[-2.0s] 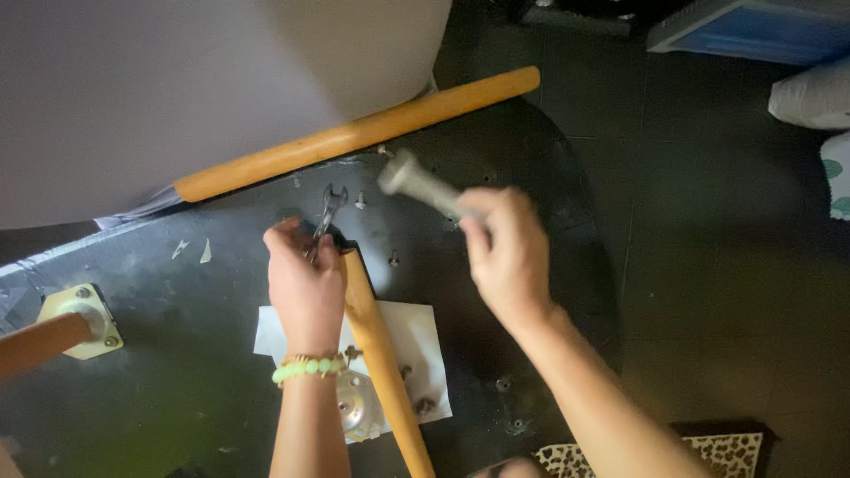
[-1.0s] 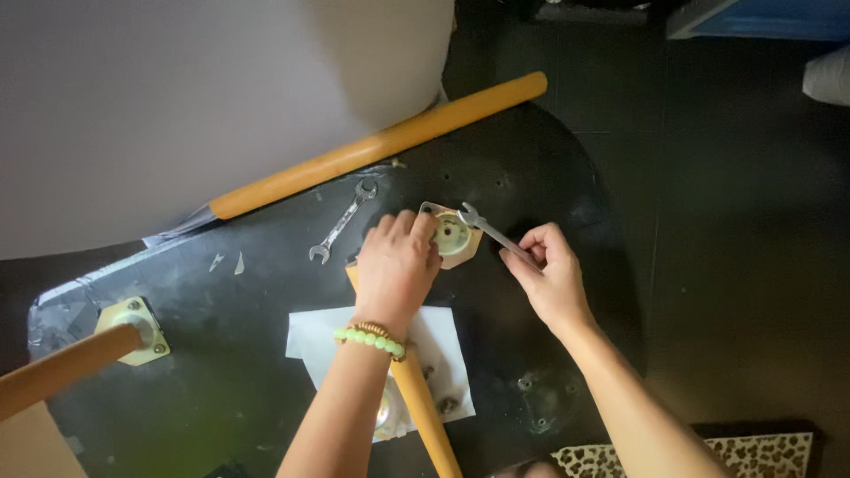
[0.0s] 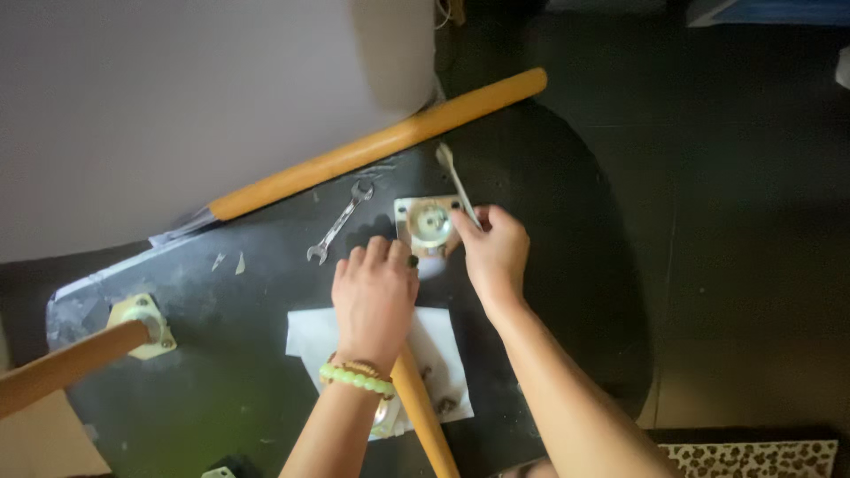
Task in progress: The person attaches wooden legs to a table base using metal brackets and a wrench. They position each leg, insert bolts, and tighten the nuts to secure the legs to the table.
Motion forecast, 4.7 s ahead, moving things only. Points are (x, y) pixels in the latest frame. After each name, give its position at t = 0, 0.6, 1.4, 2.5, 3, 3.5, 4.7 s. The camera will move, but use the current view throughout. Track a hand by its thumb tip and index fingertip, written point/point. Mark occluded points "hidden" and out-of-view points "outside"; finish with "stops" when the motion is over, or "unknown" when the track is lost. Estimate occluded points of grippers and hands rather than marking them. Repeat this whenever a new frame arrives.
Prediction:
long silver combination wrench: (462, 194) (450, 253) (389, 259) (429, 378) (482, 374) (487, 368) (494, 394)
metal mounting bracket: (429, 224) (390, 204) (402, 209) stops
tapered wooden leg: (416, 398) (416, 398) (394, 397) (428, 448) (483, 419) (479, 414) (496, 393)
white plastic sheet: (388, 365) (388, 365) (388, 365) (388, 365) (388, 365) (388, 365) (425, 328)
left hand: (406, 268)/(403, 255) (392, 235)/(382, 221) (404, 371)/(374, 380) (388, 450)/(390, 444) (446, 423)/(454, 418) (482, 442)/(474, 438) (432, 335)/(430, 333)
right hand: (456, 216)/(469, 224) (437, 276)/(452, 256) (401, 269)/(417, 264) (422, 391)/(427, 373) (484, 395)/(497, 380) (482, 380)/(498, 367) (510, 398)/(498, 375)

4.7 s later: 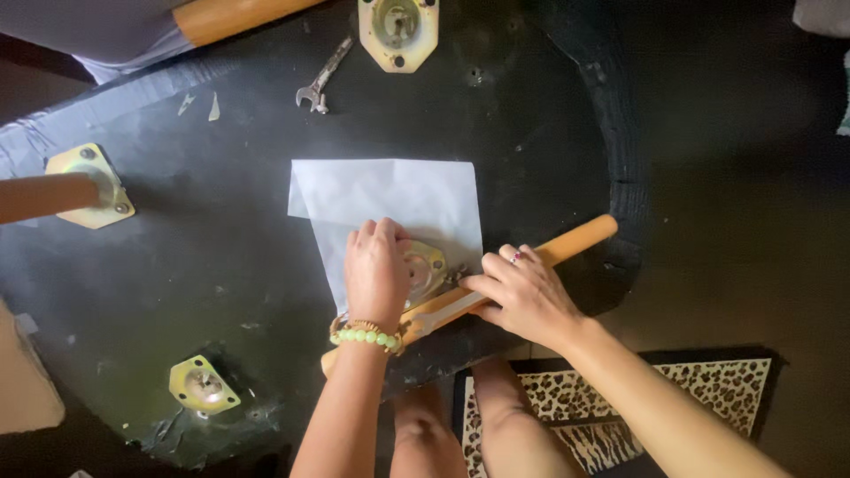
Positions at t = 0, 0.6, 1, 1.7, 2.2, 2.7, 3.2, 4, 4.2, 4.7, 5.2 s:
long silver combination wrench: (465, 304) (474, 304) (494, 278) (459, 257) (519, 287) (476, 257) (505, 240) (297, 231) (225, 228) (177, 247) (155, 248)
tapered wooden leg: (471, 293) (472, 296) (484, 265) (463, 239) (470, 250) stops
white plastic sheet: (394, 230) (375, 226) (376, 220) (376, 220) (376, 220) (372, 222) (390, 217) (369, 232) stops
left hand: (402, 241)/(399, 239) (357, 276)/(327, 226) (358, 268)/(332, 224) (390, 270)/(362, 246) (341, 268)/(304, 241) (331, 272)/(305, 271) (352, 272)/(326, 266) (125, 315)/(95, 304) (68, 313)/outside (196, 324)/(33, 279) (158, 315)/outside
right hand: (481, 309)/(471, 283) (491, 297)/(477, 273) (508, 269)/(490, 243) (473, 264)/(456, 215) (510, 274)/(519, 253) (455, 279)/(458, 280) (480, 263)/(482, 265) (332, 238)/(349, 233) (202, 266)/(213, 245) (169, 273)/(131, 240) (148, 270)/(110, 238)

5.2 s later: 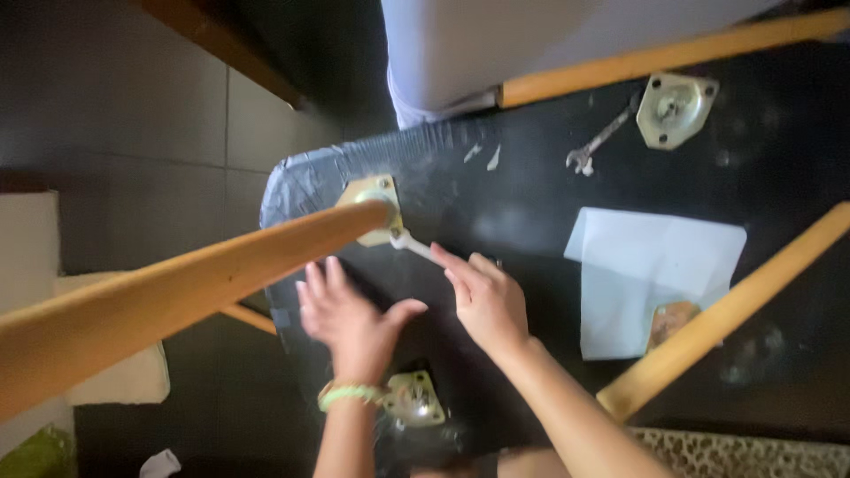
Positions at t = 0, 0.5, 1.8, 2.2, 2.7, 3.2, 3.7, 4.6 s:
long silver combination wrench: (433, 255) (426, 256) (438, 264) (448, 253) (449, 226) (544, 200) (536, 198) (536, 198)
short double open-ended wrench: (604, 134) (604, 134) (604, 134) (604, 134) (604, 134) (604, 134) (622, 115) (419, 218)
left hand: (418, 310)/(313, 267) (350, 283)/(247, 283) (474, 285)/(371, 253) (457, 265)/(374, 246) (497, 297)/(384, 235) (489, 300)/(378, 235) (496, 295)/(382, 231) (428, 259)/(373, 229)
right hand: (450, 275)/(434, 245) (442, 275)/(428, 247) (457, 274)/(443, 254) (458, 267)/(449, 240) (463, 226)/(448, 212) (580, 172)/(570, 163) (622, 113)/(629, 107) (422, 225)/(412, 210)

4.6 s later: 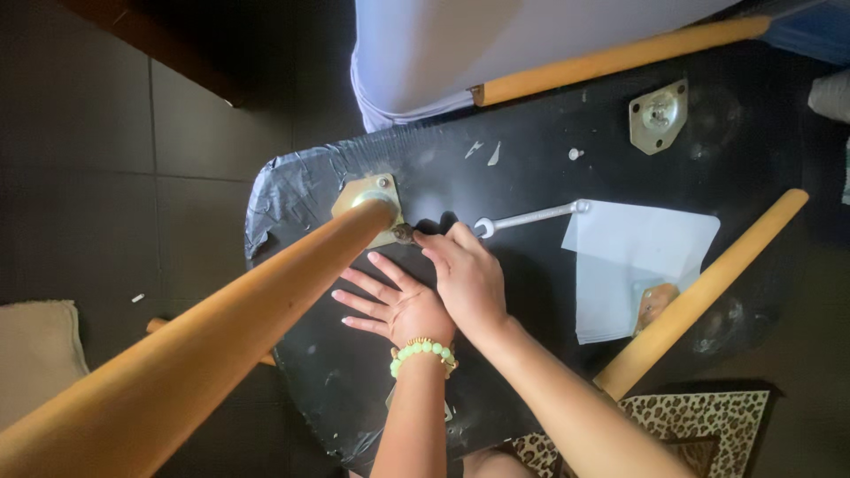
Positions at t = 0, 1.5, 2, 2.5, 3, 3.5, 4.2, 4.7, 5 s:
long silver combination wrench: (534, 216) (534, 216) (534, 216) (534, 216) (534, 216) (534, 216) (534, 216) (551, 213) (547, 210)
short double open-ended wrench: (422, 240) (416, 188) (416, 167) (410, 174) (422, 165) (445, 170) (475, 176) (474, 224) (474, 224)
left hand: (416, 278)/(363, 252) (489, 316)/(374, 262) (493, 316)/(379, 261) (496, 312)/(378, 264) (501, 315)/(393, 254) stops
right hand: (430, 248)/(419, 233) (420, 192)/(409, 181) (421, 166)/(413, 171) (423, 171)/(409, 168) (435, 168)/(421, 172) (393, 162)/(397, 164) (463, 194)/(446, 162) (531, 223)/(532, 198) (535, 215)/(542, 208)

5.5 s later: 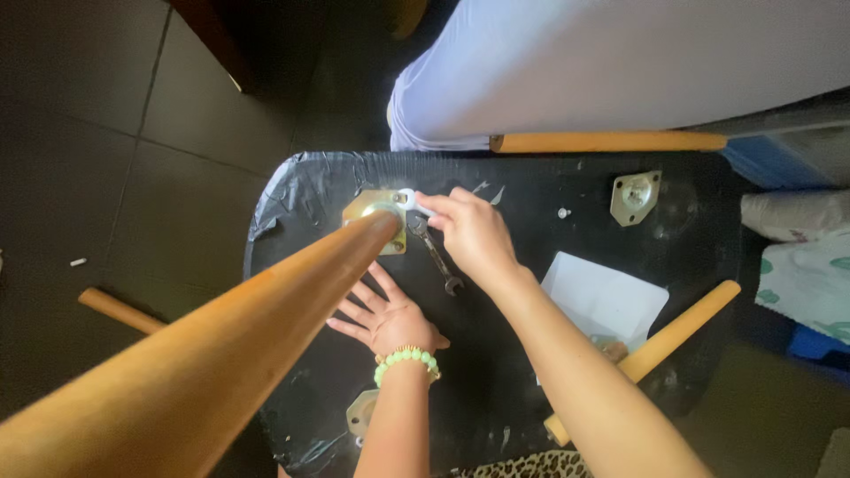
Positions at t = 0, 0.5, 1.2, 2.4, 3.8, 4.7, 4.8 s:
long silver combination wrench: (438, 214) (430, 203) (426, 211) (814, 308) (711, 149) (652, 229) (647, 230)
tapered wooden leg: (611, 142) (611, 142) (611, 142) (611, 142) (651, 146) (643, 152) (643, 152)
black tabletop with attached leg: (502, 308) (502, 308) (502, 308) (502, 308) (519, 304) (546, 327) (546, 327)
left hand: (451, 340)/(362, 266) (452, 339)/(361, 264) (457, 339)/(370, 263) (326, 320)/(275, 289) (317, 326)/(248, 308) (519, 346)/(421, 278) (518, 348)/(420, 278)
right hand: (433, 220)/(420, 197) (435, 207)/(416, 192) (452, 205)/(430, 195) (786, 302)/(790, 311) (583, 140)/(578, 130) (522, 231)/(512, 218) (517, 234)/(507, 216)

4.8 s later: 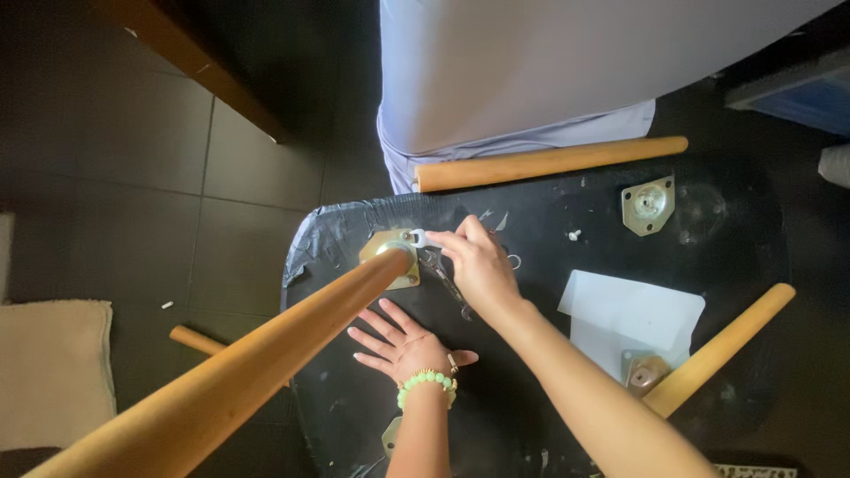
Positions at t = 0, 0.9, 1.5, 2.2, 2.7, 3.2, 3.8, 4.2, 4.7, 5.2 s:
long silver combination wrench: (462, 250) (419, 181) (368, 204) (447, 231) (444, 226) (433, 197) (406, 198) (430, 249) (454, 244) (443, 211)
left hand: (481, 357)/(375, 304) (481, 355)/(377, 304) (483, 355)/(381, 306) (481, 355)/(379, 301) (481, 349)/(381, 297) (484, 349)/(385, 293) (473, 350)/(387, 294) (467, 349)/(390, 301) (483, 351)/(384, 298) (479, 337)/(382, 274)
right hand: (447, 251)/(430, 237) (401, 216)/(406, 219) (373, 235)/(378, 234) (450, 239)/(431, 223) (450, 228)/(432, 221) (426, 202)/(429, 203) (410, 189)/(414, 187) (435, 256)/(422, 228) (462, 250)/(446, 231) (449, 209)/(452, 203)

